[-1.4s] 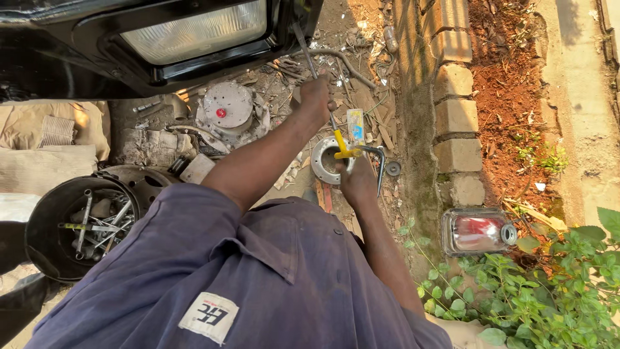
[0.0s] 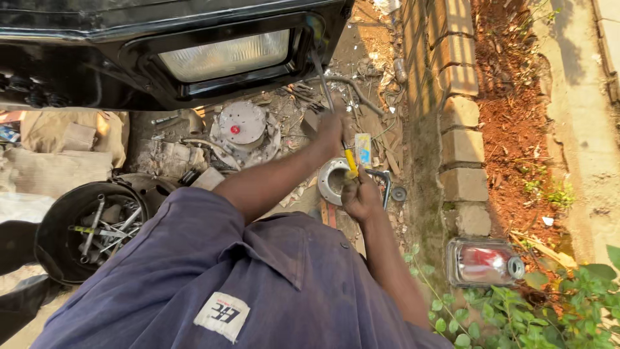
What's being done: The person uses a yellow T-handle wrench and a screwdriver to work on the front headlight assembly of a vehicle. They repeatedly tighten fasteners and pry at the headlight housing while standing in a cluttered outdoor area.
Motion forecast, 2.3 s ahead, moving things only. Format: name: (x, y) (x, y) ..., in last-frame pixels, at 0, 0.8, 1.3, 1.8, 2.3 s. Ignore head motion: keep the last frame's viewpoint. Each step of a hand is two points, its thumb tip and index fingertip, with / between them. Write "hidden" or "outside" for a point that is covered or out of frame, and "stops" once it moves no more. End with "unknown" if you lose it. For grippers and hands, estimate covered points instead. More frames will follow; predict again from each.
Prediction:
right hand: (361, 168)/(345, 177) (348, 177)/(349, 172) (360, 168)/(352, 171) (354, 172)/(349, 175) (354, 175)/(361, 168)

